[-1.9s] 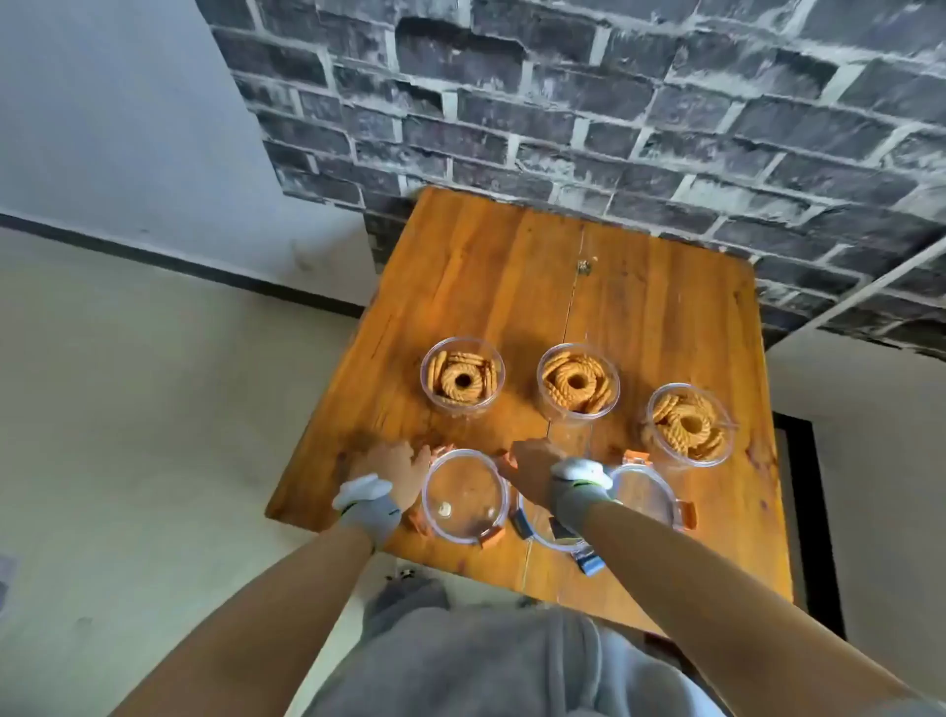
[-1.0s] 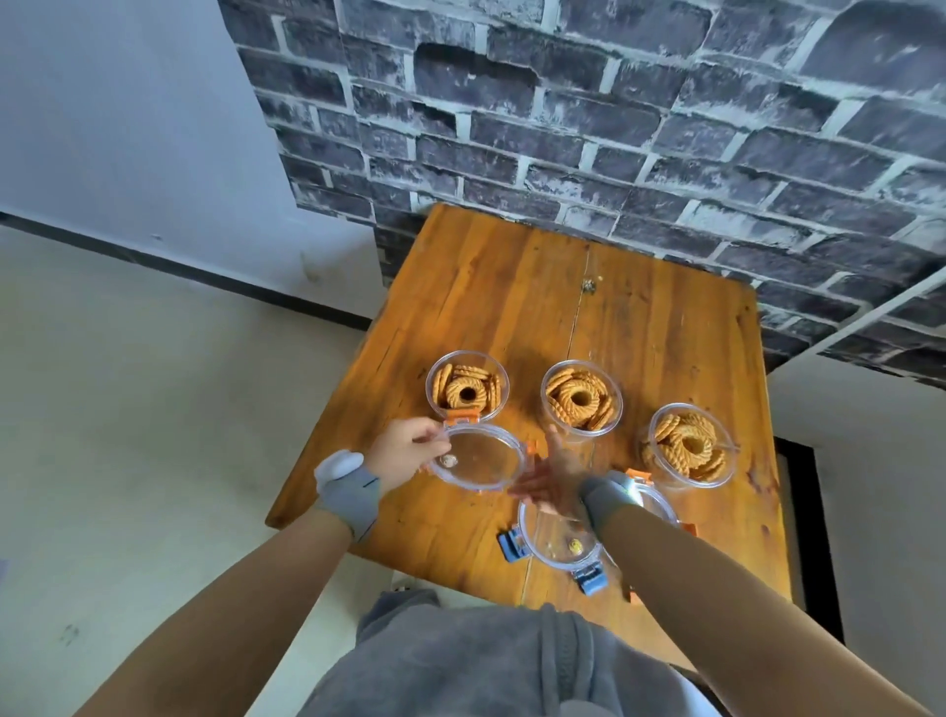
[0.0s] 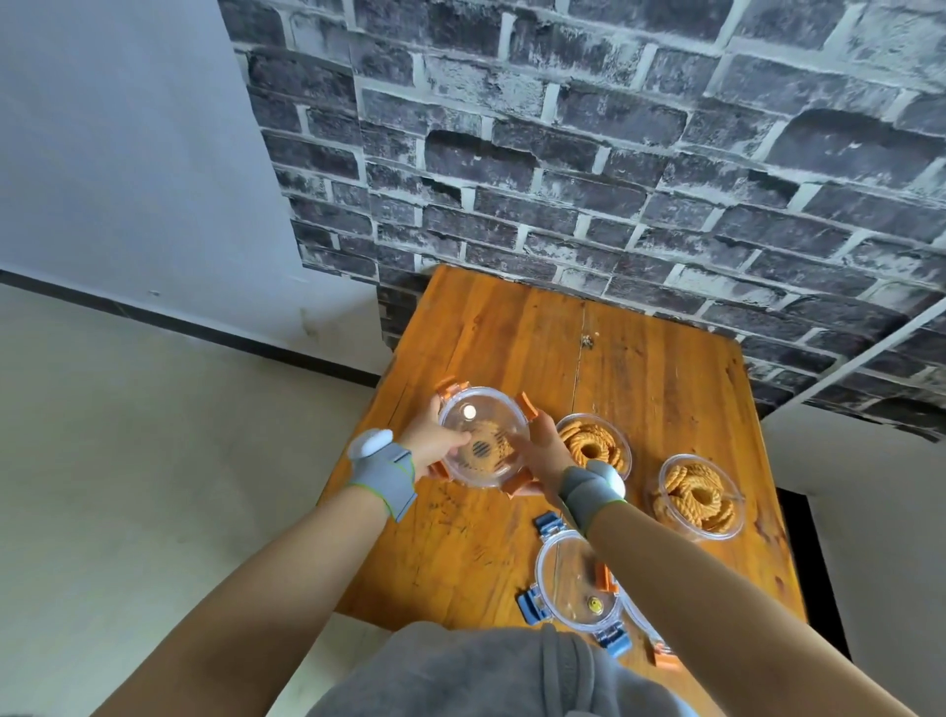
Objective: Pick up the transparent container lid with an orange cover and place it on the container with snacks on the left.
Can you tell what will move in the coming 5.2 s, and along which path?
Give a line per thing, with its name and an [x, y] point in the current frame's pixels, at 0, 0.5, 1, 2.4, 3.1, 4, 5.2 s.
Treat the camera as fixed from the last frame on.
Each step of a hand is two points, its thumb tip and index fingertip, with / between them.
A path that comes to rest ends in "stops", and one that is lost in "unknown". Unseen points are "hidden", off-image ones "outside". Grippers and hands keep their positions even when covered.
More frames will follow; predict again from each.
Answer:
left hand: [471, 432]/[451, 394] [467, 436]/[454, 398] [466, 431]/[439, 395] [466, 432]/[443, 431] [467, 432]/[445, 430] [467, 428]/[437, 424] [470, 431]/[465, 392]
right hand: [507, 429]/[512, 411] [503, 436]/[521, 428] [504, 428]/[517, 428] [499, 449]/[508, 451] [494, 438]/[513, 415] [499, 441]/[519, 426] [499, 440]/[516, 430]

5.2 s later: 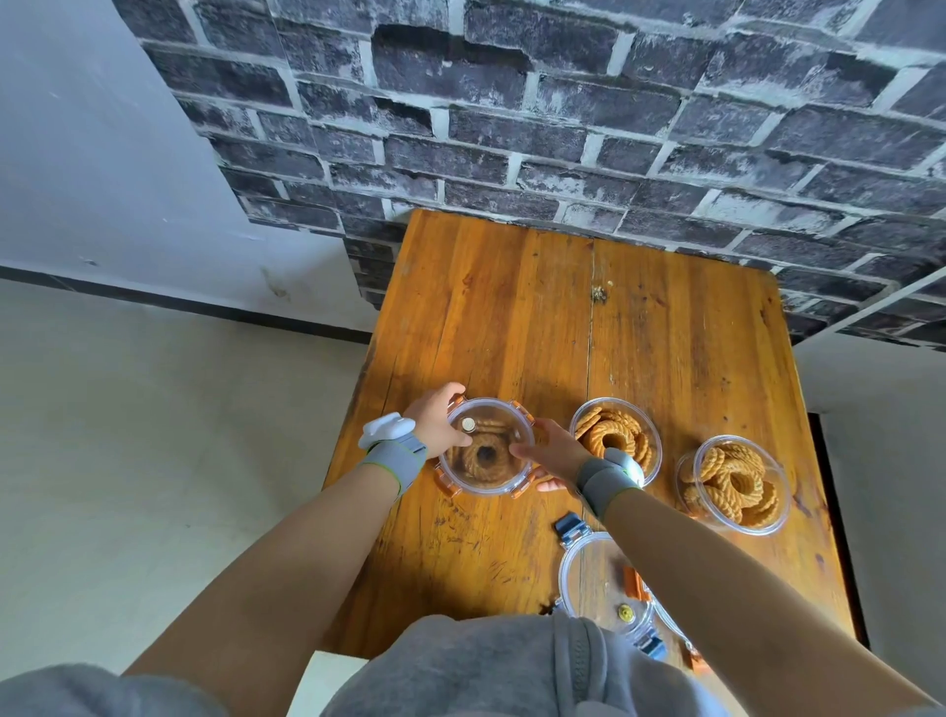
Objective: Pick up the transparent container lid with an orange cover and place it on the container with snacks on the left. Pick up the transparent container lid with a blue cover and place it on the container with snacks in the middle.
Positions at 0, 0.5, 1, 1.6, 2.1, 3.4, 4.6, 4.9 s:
clear lid with blue clips: [605, 584] [605, 584] [605, 584] [605, 584] [605, 584] [606, 587] [611, 459] [619, 453]
left hand: [473, 439]/[461, 386] [471, 438]/[451, 390] [463, 431]/[424, 418] [466, 451]/[454, 456] [467, 451]/[449, 461] [581, 579]/[575, 583] [589, 465]/[568, 417] [601, 451]/[583, 399]
right hand: [508, 444]/[525, 421] [507, 444]/[518, 425] [506, 444]/[523, 425] [505, 449]/[516, 442] [510, 450]/[518, 459] [647, 594]/[652, 610] [643, 466]/[638, 474] [648, 457]/[657, 427]

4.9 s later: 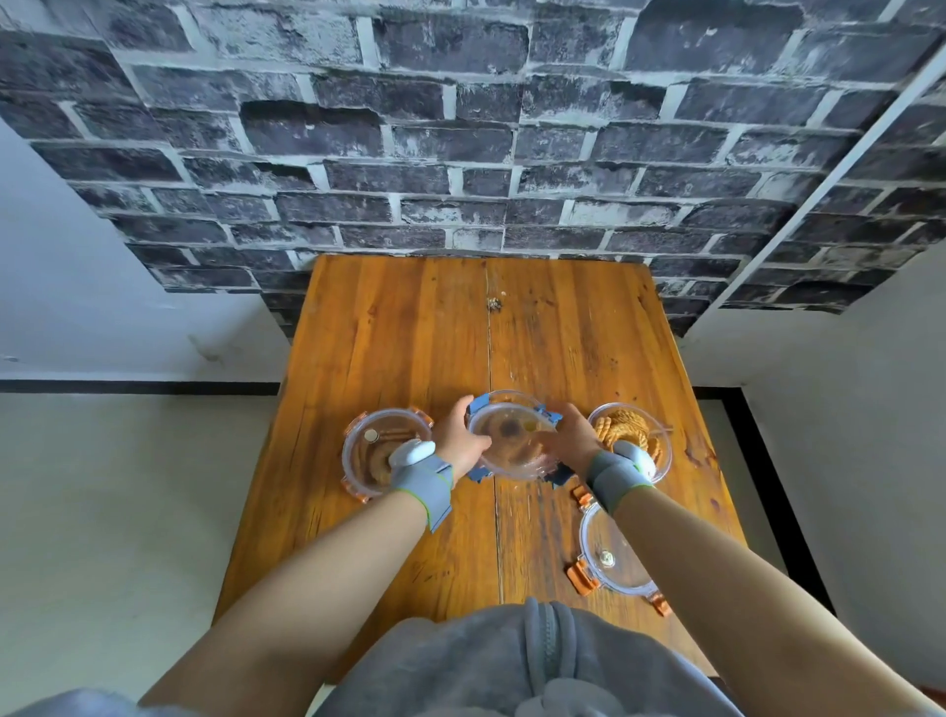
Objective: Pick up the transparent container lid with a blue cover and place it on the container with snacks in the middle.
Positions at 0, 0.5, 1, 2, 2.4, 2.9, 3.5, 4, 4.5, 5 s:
left hand: [488, 438]/[470, 395] [485, 426]/[473, 387] [483, 429]/[481, 434] [485, 428]/[477, 421] [486, 429]/[471, 421] [484, 428]/[468, 417] [484, 430]/[458, 405] [486, 434]/[479, 371] [488, 432]/[465, 376] [488, 443]/[473, 443]
right hand: [534, 436]/[545, 410] [528, 417]/[543, 437] [538, 430]/[540, 429] [538, 425]/[543, 447] [538, 432]/[533, 449] [541, 438]/[537, 456] [522, 424]/[539, 419] [520, 424]/[543, 410] [522, 422]/[539, 417] [521, 424]/[532, 441]

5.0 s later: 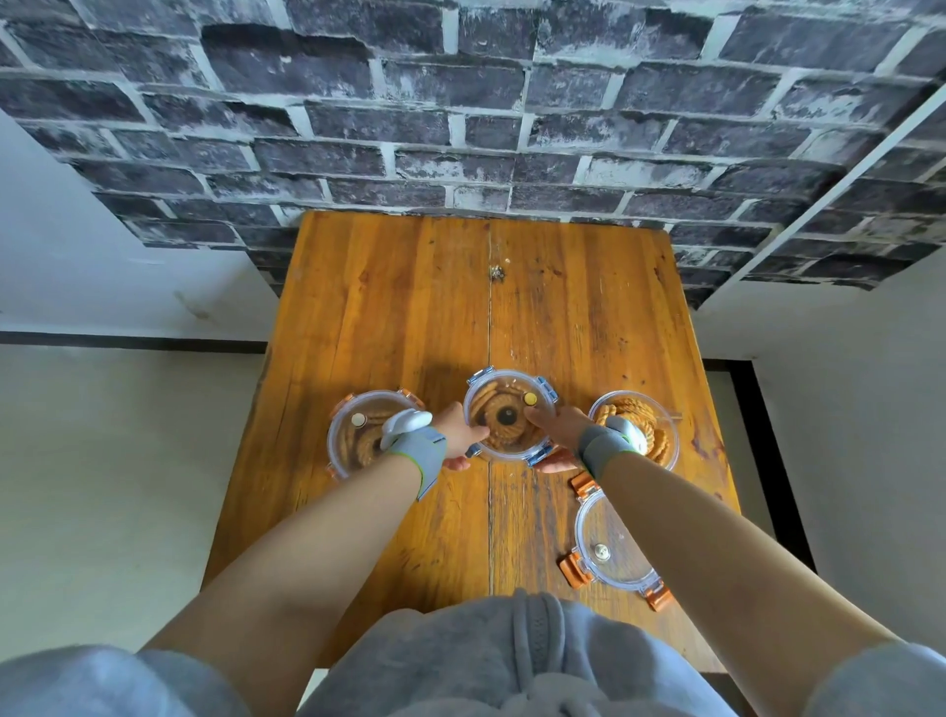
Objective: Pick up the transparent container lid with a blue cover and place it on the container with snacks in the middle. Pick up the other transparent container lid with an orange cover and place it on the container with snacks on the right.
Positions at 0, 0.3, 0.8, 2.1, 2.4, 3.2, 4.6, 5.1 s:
clear lid with orange clips: [619, 541] [619, 541] [619, 541] [623, 545] [635, 547] [627, 439] stops
left hand: [484, 428]/[468, 425] [487, 430]/[477, 425] [485, 431]/[474, 431] [594, 529]/[585, 516] [608, 552]/[622, 547] [608, 444]/[585, 403] [601, 435]/[583, 416] [602, 436]/[581, 417]
right hand: [521, 409]/[531, 425] [520, 412]/[526, 425] [520, 410]/[527, 422] [651, 556]/[656, 573] [670, 560]/[679, 576] [651, 451]/[643, 438] [655, 437]/[697, 423] [659, 435]/[664, 475]

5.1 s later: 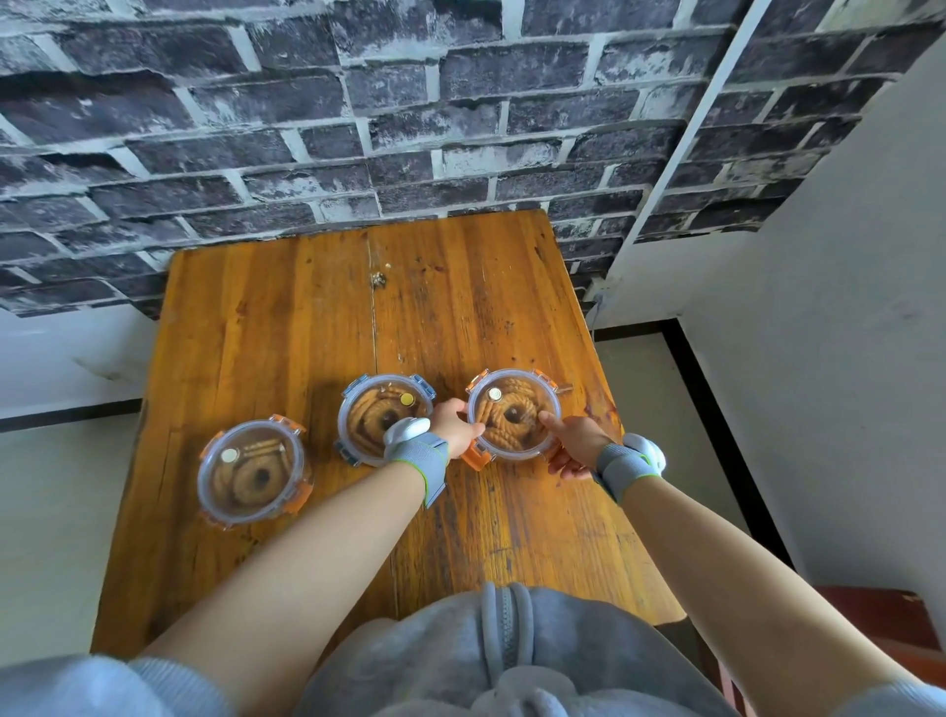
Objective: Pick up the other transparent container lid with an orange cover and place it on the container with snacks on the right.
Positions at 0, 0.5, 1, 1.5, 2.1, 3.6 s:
left hand: [483, 423]/[468, 408] [483, 424]/[469, 410] [484, 424]/[470, 410] [488, 405]/[459, 357] [484, 419]/[472, 370] [478, 424]/[457, 407]
right hand: [541, 410]/[553, 449] [537, 409]/[568, 397] [526, 404]/[546, 382] [527, 404]/[550, 382] stops

